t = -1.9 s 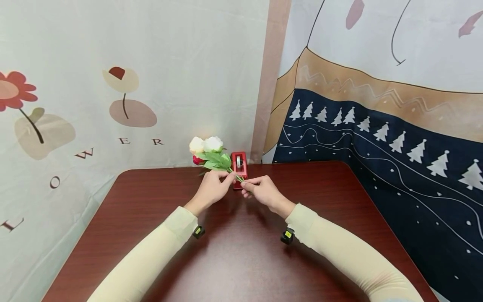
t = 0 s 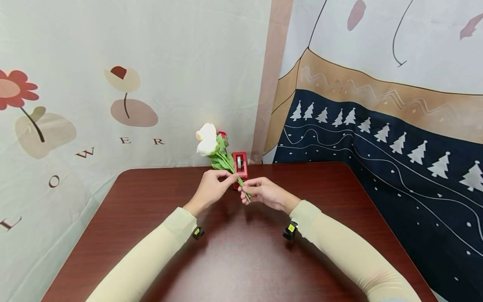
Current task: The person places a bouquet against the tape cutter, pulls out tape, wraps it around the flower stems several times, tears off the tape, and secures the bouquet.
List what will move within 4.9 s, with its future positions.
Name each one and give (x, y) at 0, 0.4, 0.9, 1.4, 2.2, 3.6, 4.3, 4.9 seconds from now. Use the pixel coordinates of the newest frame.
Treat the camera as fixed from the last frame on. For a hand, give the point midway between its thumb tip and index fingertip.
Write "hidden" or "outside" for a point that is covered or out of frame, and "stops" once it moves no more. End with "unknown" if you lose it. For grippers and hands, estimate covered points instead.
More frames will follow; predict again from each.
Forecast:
bouquet of red, cream and white roses: (221, 157) (222, 156) (220, 153) (217, 155) (233, 153) (275, 150) (291, 171) (289, 174)
left hand: (231, 181) (231, 180) (231, 179) (231, 181) (235, 182) (236, 187) (233, 193) (235, 195)
right hand: (234, 191) (233, 188) (233, 186) (233, 188) (234, 189) (270, 186) (290, 202) (288, 203)

